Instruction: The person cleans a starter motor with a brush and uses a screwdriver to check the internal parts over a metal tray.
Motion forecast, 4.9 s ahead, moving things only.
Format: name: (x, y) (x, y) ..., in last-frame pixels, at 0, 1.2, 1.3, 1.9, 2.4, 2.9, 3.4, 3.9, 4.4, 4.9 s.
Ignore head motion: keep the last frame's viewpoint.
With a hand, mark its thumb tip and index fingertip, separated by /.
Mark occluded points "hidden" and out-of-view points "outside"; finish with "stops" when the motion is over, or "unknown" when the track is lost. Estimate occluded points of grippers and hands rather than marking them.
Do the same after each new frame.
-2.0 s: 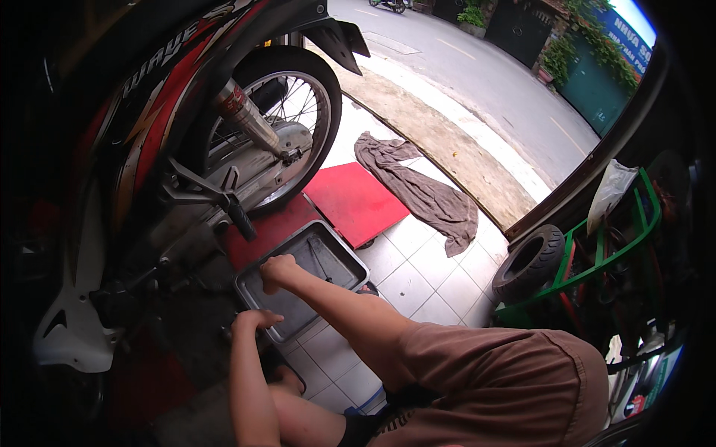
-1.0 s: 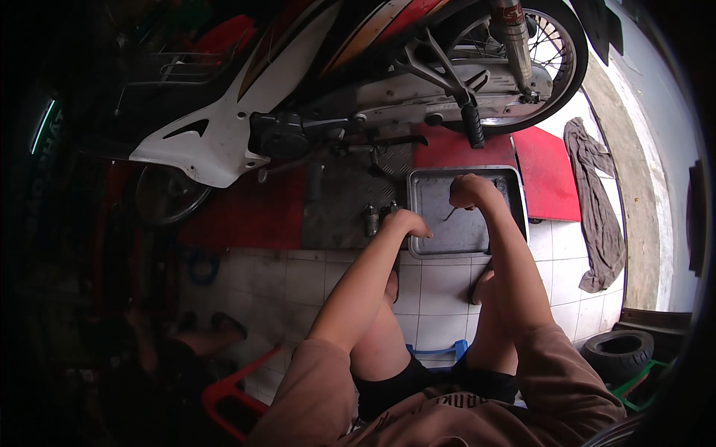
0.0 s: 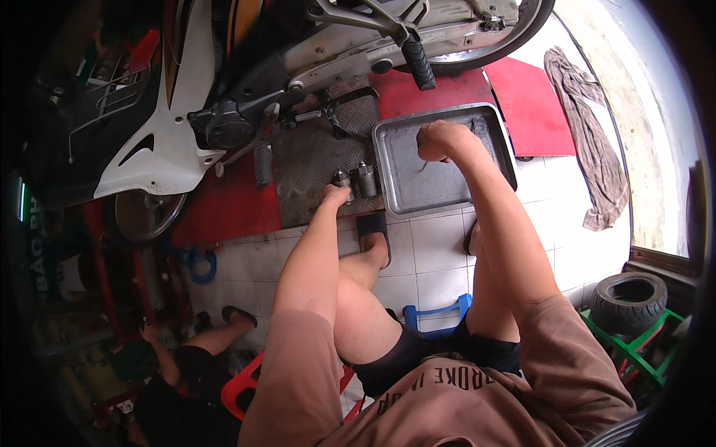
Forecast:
blue-handled screwdriver: (427, 161) (461, 156) (460, 153) (465, 163) (445, 166) (442, 184) (437, 178) (436, 184) stops
metal starter motor: (341, 183) (325, 183) (320, 185) (324, 212) (330, 204) (325, 187) (341, 197) (334, 193) stops
left hand: (350, 188)/(337, 189) (323, 178)/(317, 176) (323, 176)/(321, 172) (298, 189)/(314, 175) (333, 188)/(331, 182) (342, 188)/(321, 194) (354, 179)/(329, 166) (419, 205)/(410, 186) (344, 172)/(397, 164) (417, 237)/(405, 222)
right hand: (438, 152)/(432, 147) (471, 153)/(458, 149) (479, 150)/(467, 147) (476, 162)/(474, 163) (458, 175)/(448, 167) (444, 209)/(444, 203) (439, 206)/(437, 193) (428, 179)/(428, 166) (488, 133)/(440, 141) (448, 221)/(451, 210)

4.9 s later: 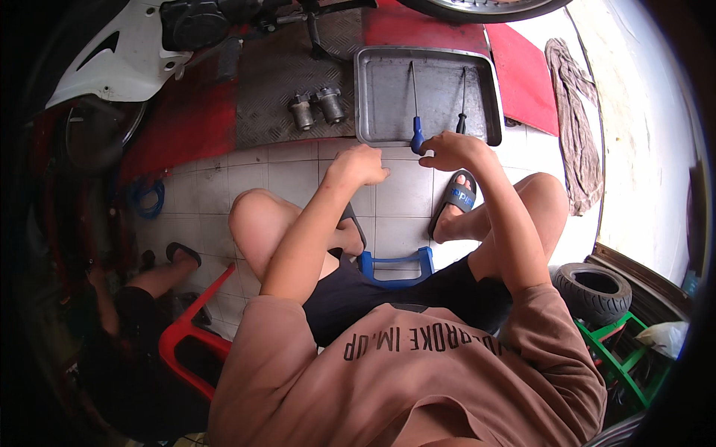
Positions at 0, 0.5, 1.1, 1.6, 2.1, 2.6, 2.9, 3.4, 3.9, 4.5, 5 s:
left hand: (387, 173)/(374, 156) (404, 169)/(400, 162) (406, 163)/(395, 147) (417, 176)/(406, 161) (422, 217)/(412, 192) (413, 183)/(403, 164) (399, 174)/(388, 158) (395, 183)/(387, 162) stops
right hand: (425, 163)/(428, 153) (400, 139)/(398, 132) (412, 130)/(396, 125) (444, 144)/(433, 136) (437, 174)/(424, 162) (448, 167)/(435, 157) (454, 152)/(447, 141) (446, 157)/(439, 147) (439, 159)/(432, 148) stops

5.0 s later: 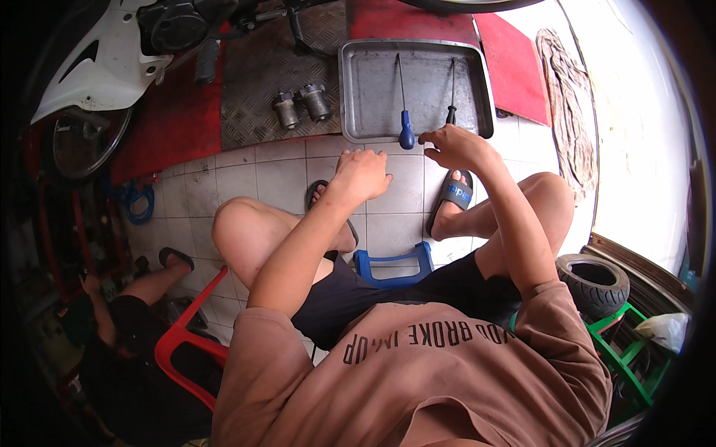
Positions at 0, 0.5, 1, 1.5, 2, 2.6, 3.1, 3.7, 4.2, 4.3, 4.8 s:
blue-handled screwdriver: (405, 111) (405, 111) (405, 111) (405, 111) (405, 111) (405, 111) (401, 113) (401, 92) (429, 87) (430, 88) (424, 85)
metal starter motor: (315, 102) (315, 102) (315, 102) (315, 102) (315, 102) (315, 102) (315, 102) (309, 100) (313, 95) (315, 94) (227, 79)
right hand: (428, 151)/(422, 139) (428, 153)/(422, 142) (427, 153)/(421, 143) (425, 151)/(418, 140) (440, 81)/(422, 74) (433, 90)/(417, 76) (402, 140)/(404, 123) (395, 101)/(405, 101) (427, 93)/(433, 93) (431, 93)/(434, 95) (446, 87)/(429, 84)

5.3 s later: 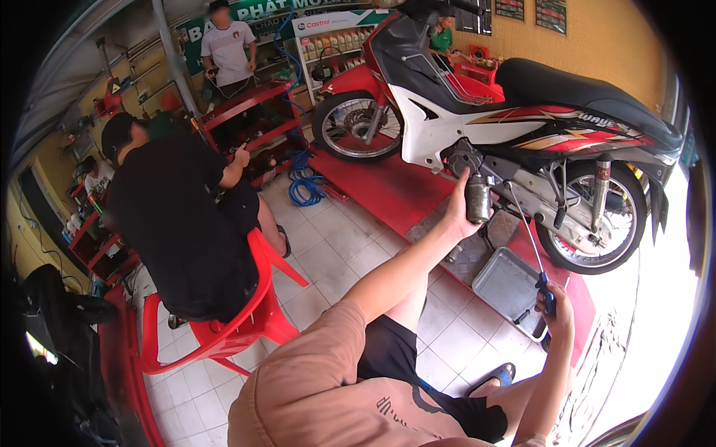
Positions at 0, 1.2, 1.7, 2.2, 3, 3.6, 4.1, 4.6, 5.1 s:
blue-handled screwdriver: (541, 272) (515, 282) (518, 284) (519, 287) (536, 283) (517, 296) (509, 302) stops
metal starter motor: (478, 198) (489, 223) (490, 223) (494, 226) (502, 242) (504, 243) (499, 246) stops
left hand: (469, 167)/(486, 182) (484, 198)/(494, 212) (488, 200)/(495, 212) (492, 204)/(498, 213) (498, 221)/(504, 228) (503, 222)/(506, 229) (499, 226)/(501, 233) stops
right hand: (549, 284)/(541, 283) (517, 292)/(516, 294) (520, 296)/(520, 295) (527, 294)/(516, 302) (550, 299)/(550, 296) (522, 304)/(517, 309) (512, 310)/(508, 313) (516, 309)/(509, 314) (519, 307)/(507, 313)

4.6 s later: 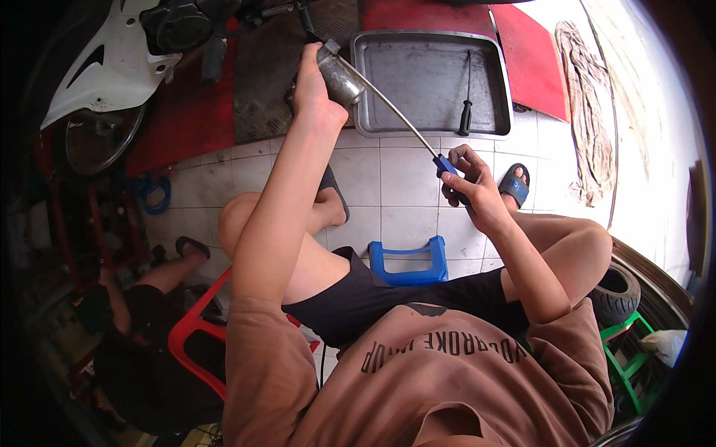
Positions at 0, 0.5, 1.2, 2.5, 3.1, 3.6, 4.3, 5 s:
right hand: (452, 162)/(444, 170) (453, 159)/(440, 174) (447, 165)/(441, 174) (443, 169)/(441, 163) (444, 168)/(442, 169) (447, 162)/(438, 176) (449, 165)/(443, 170) (435, 171)/(440, 179)

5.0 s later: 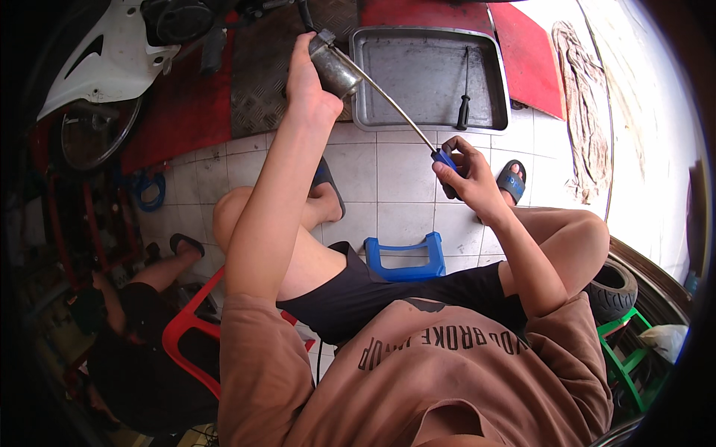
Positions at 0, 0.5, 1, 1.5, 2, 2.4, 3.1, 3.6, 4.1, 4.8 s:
blue-handled screwdriver: (430, 145) (428, 149) (435, 138) (433, 141) (434, 143) (434, 145) (435, 148) (435, 146) (439, 144) (445, 143)
left hand: (310, 35)/(323, 39) (311, 35)/(325, 42) (327, 30)/(325, 33) (324, 31)/(322, 36) (326, 31)/(329, 37) (328, 31)/(332, 38) (322, 28)/(336, 39) (322, 28)/(338, 38) (322, 28)/(335, 40) (335, 37)/(334, 41)
right hand: (435, 163)/(440, 171) (430, 166)/(433, 170) (439, 161)/(445, 152) (442, 156)/(444, 159) (447, 154)/(445, 160) (444, 161)/(442, 163) (447, 165)/(442, 157) (446, 165)/(446, 165) (442, 168)/(449, 159) (457, 157)/(454, 151)

